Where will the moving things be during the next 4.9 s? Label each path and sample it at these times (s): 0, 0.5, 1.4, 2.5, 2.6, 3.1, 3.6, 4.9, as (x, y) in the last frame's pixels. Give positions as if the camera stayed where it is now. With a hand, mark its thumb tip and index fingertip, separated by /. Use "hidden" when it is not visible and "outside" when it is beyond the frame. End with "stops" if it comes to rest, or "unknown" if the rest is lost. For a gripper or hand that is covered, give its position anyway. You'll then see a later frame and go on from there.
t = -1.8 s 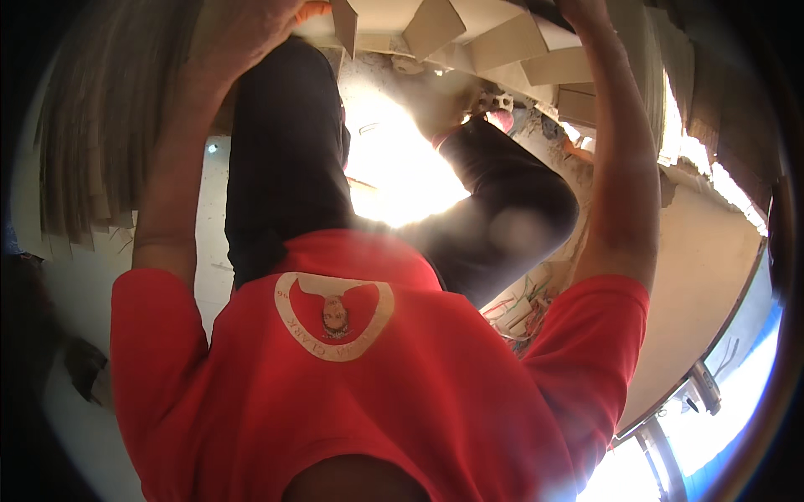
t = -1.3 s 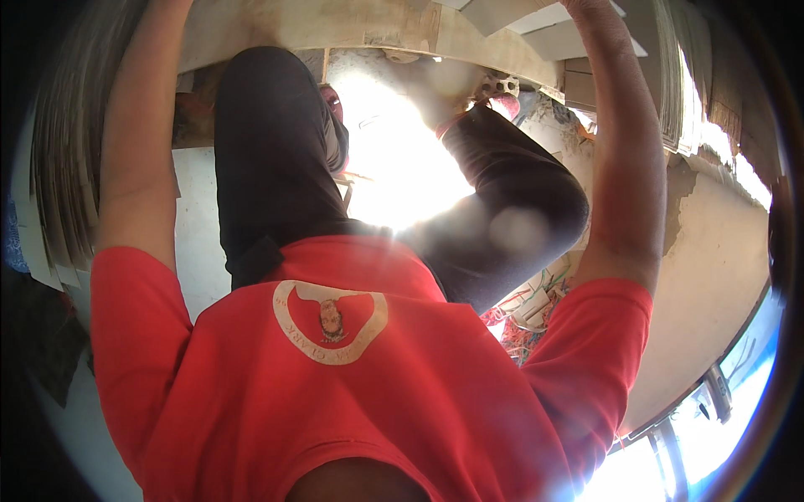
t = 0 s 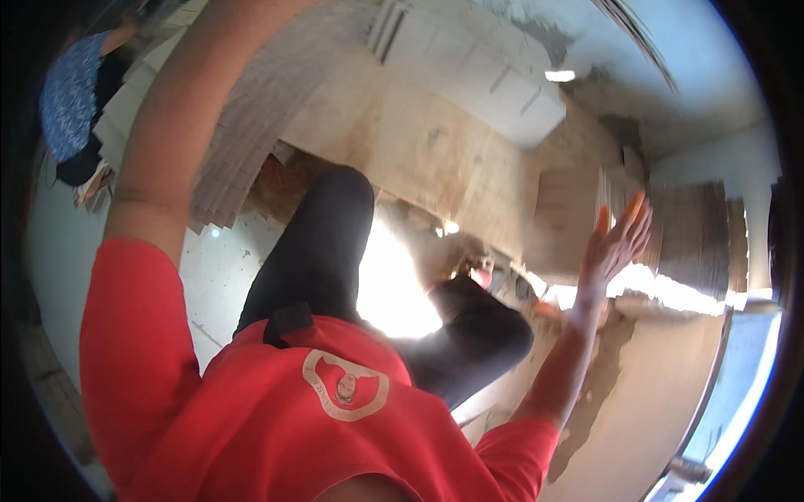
cardboard divider grid: (609, 15) (143, 53) (208, 7) hidden hidden hidden hidden hidden
short slotted cardboard sheet: (565, 220) (554, 205) (623, 170) (576, 107) (572, 108) (550, 113) (562, 103) (555, 109)
long slotted cardboard strip: (471, 75) (471, 75) (471, 75) (445, 79) (446, 78) (459, 109) (473, 141) (471, 152)
long slotted cardboard strip: hidden hidden hidden (487, 58) (487, 58) (487, 58) (463, 68) (462, 84)
left hand: outside (188, 35)/(199, 21) (454, 74)/(458, 52) (480, 94)/(484, 97) (481, 99)/(486, 102) (500, 150)/(503, 146) (497, 77)/(507, 56) (501, 110)/(508, 110)
right hand: (597, 189)/(633, 175) (562, 231)/(590, 218) (622, 221)/(617, 222) (576, 151)/(586, 145) (573, 152)/(582, 145) (542, 157)/(547, 154) (549, 155)/(556, 150) (549, 164)/(570, 140)

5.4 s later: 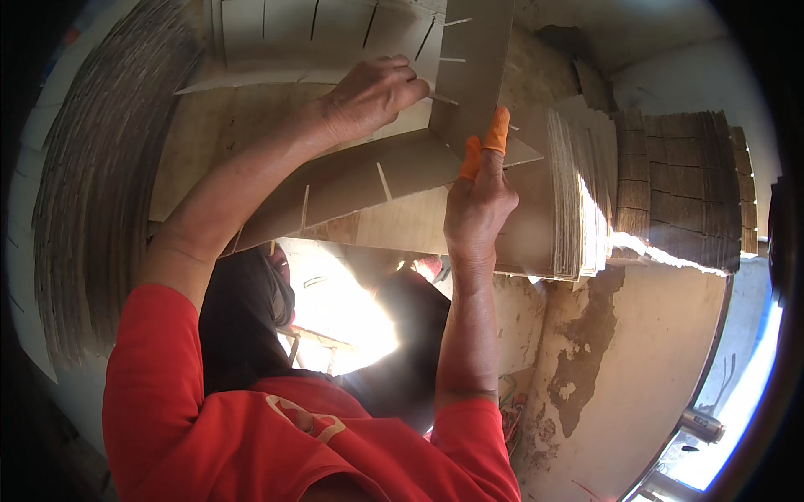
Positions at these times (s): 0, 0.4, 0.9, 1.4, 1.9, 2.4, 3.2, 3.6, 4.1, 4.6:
short slotted cardboard sheet: (471, 69) (447, 77) (467, 61) (472, 50) (477, 57) (465, 66) (472, 70) (465, 65) (462, 65) (454, 83)
long slotted cardboard strip: (349, 182) (344, 190) (346, 185) (345, 191) (348, 201) (346, 196) (343, 191) (342, 191) (338, 198) (339, 197)
long slotted cardboard strip: (314, 78) (310, 129) (348, 126) (343, 126) (348, 136) (344, 144) (346, 153) stops
long slotted cardboard strip: (333, 33) (333, 33) (340, 42) (335, 42) (323, 24) (327, 49) (353, 113) (351, 102) (338, 106) (343, 114)
long slotted cardboard strip: hidden hidden hidden hidden hidden (320, 16) (320, 16) (332, 38) (321, 24) (332, 56)
left hand: (397, 96)/(410, 94) (399, 134)/(408, 124) (388, 23)/(395, 1) (383, 27)/(389, 16) (381, 28)/(391, 29) (395, 50)/(399, 52) (401, 33)/(402, 3) (390, 27)/(395, 7) (393, 24)/(398, 24) (398, 46)/(405, 40)
right hand: (476, 160)/(506, 112) (453, 164)/(474, 119) (464, 159)/(491, 119) (470, 159)/(501, 119) (475, 159)/(508, 120) (471, 157)/(495, 120) (467, 170)/(493, 127) (465, 162)/(492, 121) (461, 165)/(487, 126) (463, 172)/(484, 130)

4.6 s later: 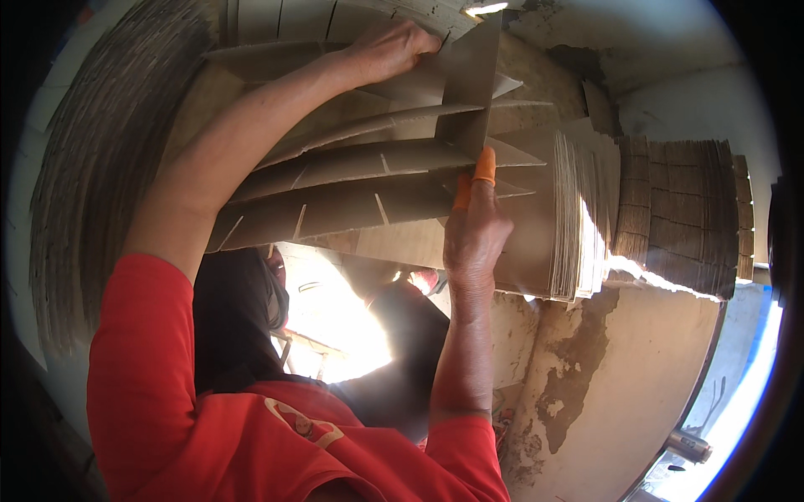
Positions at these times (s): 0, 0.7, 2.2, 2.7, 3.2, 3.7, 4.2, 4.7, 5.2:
short slotted cardboard sheet: (467, 100) (463, 106) (441, 262) stops
long slotted cardboard strip: (345, 207) (344, 222) (319, 231) (320, 216) (325, 219) (319, 218) stops
long slotted cardboard strip: (352, 163) (349, 178) (303, 209) stops
long slotted cardboard strip: (358, 125) (357, 132) (296, 131) stops
long slotted cardboard strip: (345, 63) (350, 70) (296, 76) stops
short slotted cardboard sheet: (528, 232) (528, 232) (529, 210) (611, 180) (462, 148) (445, 149) (433, 147) (430, 138) (393, 145)
left hand: (412, 57)/(419, 51) (403, 54)/(417, 47) (299, 187)/(303, 148) (300, 199)/(287, 188) (315, 213)/(316, 196) (320, 206)/(320, 192) (325, 205)/(325, 191) stops
right hand: (469, 190)/(493, 149) (475, 208)/(488, 156) (554, 237)/(567, 237) (625, 233)/(624, 231) (525, 202)/(564, 154) (503, 193)/(541, 144) (496, 184)/(525, 128) (486, 191)/(516, 139) (441, 186)/(455, 134)

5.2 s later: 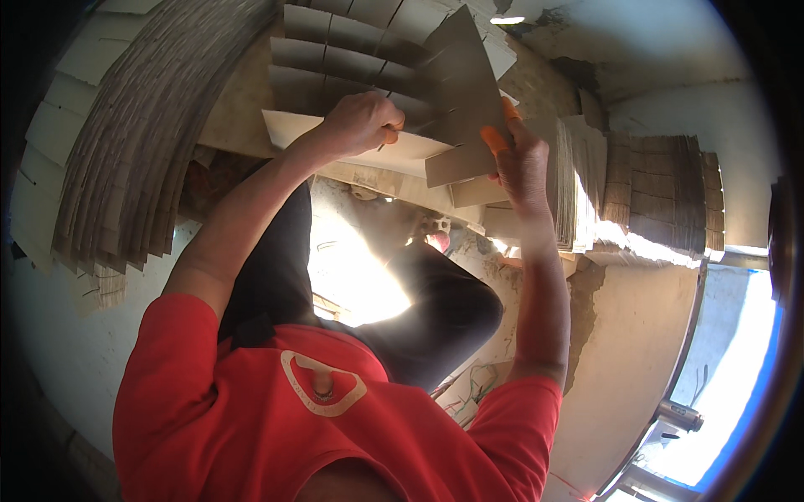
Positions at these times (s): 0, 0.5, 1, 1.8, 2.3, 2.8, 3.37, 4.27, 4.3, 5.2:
long slotted cardboard strip: (383, 148) (385, 147) (389, 146) (385, 146) (375, 143) (371, 145) (364, 144) (383, 144) stops
short slotted cardboard sheet: (459, 100) (443, 113) (432, 178) stops
short slotted cardboard sheet: (522, 221) (522, 221) (528, 184) (496, 91) (446, 75) (431, 79) (398, 83) (388, 108) stops
short slotted cardboard sheet: hidden hidden hidden (530, 195) (530, 195) (530, 195) (530, 195) (530, 195) (530, 195) (598, 149)
left hand: (392, 139)/(392, 132) (390, 136)/(391, 128) (367, 128)/(370, 105) (367, 129)/(368, 121) (370, 128)/(370, 121) (370, 126)/(371, 119) (370, 124)/(371, 121) (375, 128)/(377, 115) (372, 128)/(376, 113) (311, 119)/(315, 93)
right hand: (486, 134)/(497, 102) (444, 162)/(452, 132) (541, 201)/(561, 198) (536, 127)/(565, 101) (484, 106)/(500, 86) (465, 106)/(483, 75) (424, 114)/(428, 88) (414, 149)/(429, 112) (437, 150)/(454, 117) (590, 198)/(598, 196)

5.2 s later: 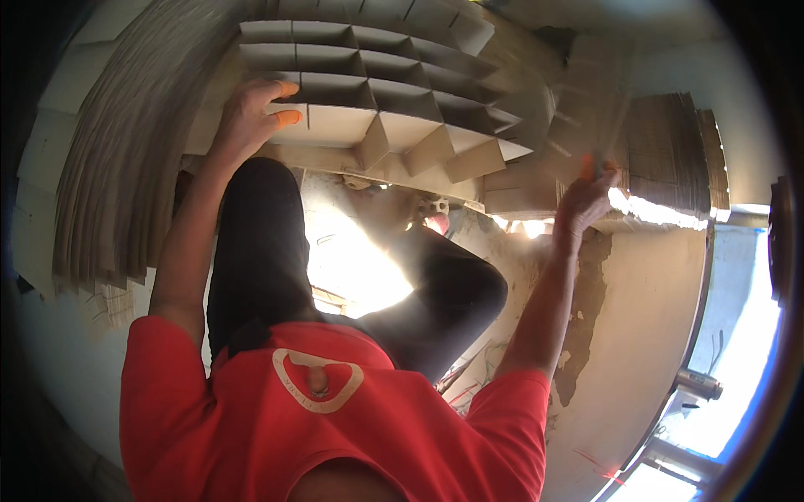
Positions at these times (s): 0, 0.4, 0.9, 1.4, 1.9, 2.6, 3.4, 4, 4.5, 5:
short slotted cardboard sheet: (479, 107) (479, 107) (479, 107) (479, 107) (479, 107) (479, 107) (479, 107) (479, 107) (474, 75) hidden
long slotted cardboard strip: (367, 128) (333, 127) (313, 128) (303, 130) (363, 148) (398, 125) (392, 126) (392, 126) (358, 120) (372, 88)
long slotted cardboard strip: (364, 93) (364, 93) (364, 93) (364, 93) (364, 93) (364, 93) (364, 93) (364, 93) (343, 87) hidden
long slotted cardboard strip: (362, 63) (362, 63) (362, 63) (362, 63) (362, 63) (362, 63) (362, 63) (362, 63) (340, 60) hidden
long slotted cardboard strip: (358, 36) (358, 36) (358, 36) (358, 36) (358, 36) (358, 36) (371, 36) (341, 35) (336, 35) hidden
short slotted cardboard sheet: (432, 100) (432, 100) (432, 100) (432, 100) (432, 100) (432, 100) (432, 100) (432, 100) (425, 79) hidden
short slotted cardboard sheet: (368, 94) (368, 94) (368, 94) (368, 94) (368, 94) (368, 94) (368, 94) (368, 94) (380, 81) hidden
short slotted cardboard sheet: (588, 110) (312, 36) (233, 46) (231, 59) (240, 69) (250, 63) (249, 59) (275, 66) (291, 71) hidden
left hand: (290, 114)/(292, 87) (295, 111)/(300, 99) (299, 108)/(303, 99) (298, 106)/(303, 98) (300, 105)/(303, 98) (304, 105)/(308, 98) (275, 25)/(277, 14) (274, 28)/(284, 17) (294, 118)/(318, 47) (307, 69)/(331, 48)
right hand: (587, 164)/(595, 163) (444, 59)/(475, 15) (375, 41)/outside (355, 44)/(351, 17) (330, 89)/(335, 44) (320, 106)/(323, 61) (320, 116)/(330, 61) (325, 124)/(323, 79) (443, 62)/(480, 44) (402, 122)/(412, 103)

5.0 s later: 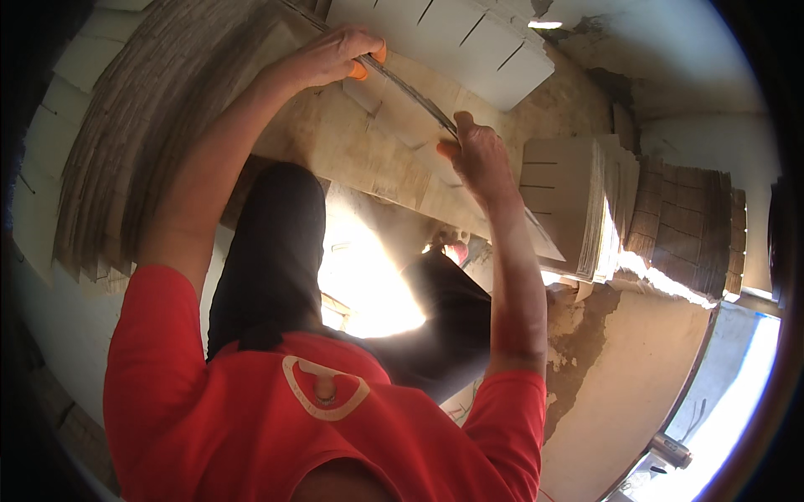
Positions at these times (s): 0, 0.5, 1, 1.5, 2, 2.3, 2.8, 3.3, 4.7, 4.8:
long slotted cardboard strip: (421, 113) (419, 121) hidden (65, 100) (73, 71) (87, 43) (87, 43) hidden hidden hidden
short slotted cardboard sheet: (557, 201) (557, 201) (557, 201) (550, 196) (547, 194) (557, 191) (633, 173) (593, 120) (576, 110) (574, 110)
long slotted cardboard strip: (446, 35) (446, 35) (446, 35) (446, 35) (446, 35) (446, 35) (446, 35) (442, 33) (422, 75) (422, 80)
left hand: (352, 75)/(381, 57) (372, 84)/(392, 75) unknown
right hand: (445, 152)/(458, 134) (461, 177)/(472, 169) (582, 232)/(607, 219) (563, 224)/(580, 215) (569, 220)/(584, 213) (581, 221)/(588, 223) (628, 218)/(623, 224) (596, 166)/(600, 173) (578, 158)/(587, 160) (575, 158)/(586, 160)

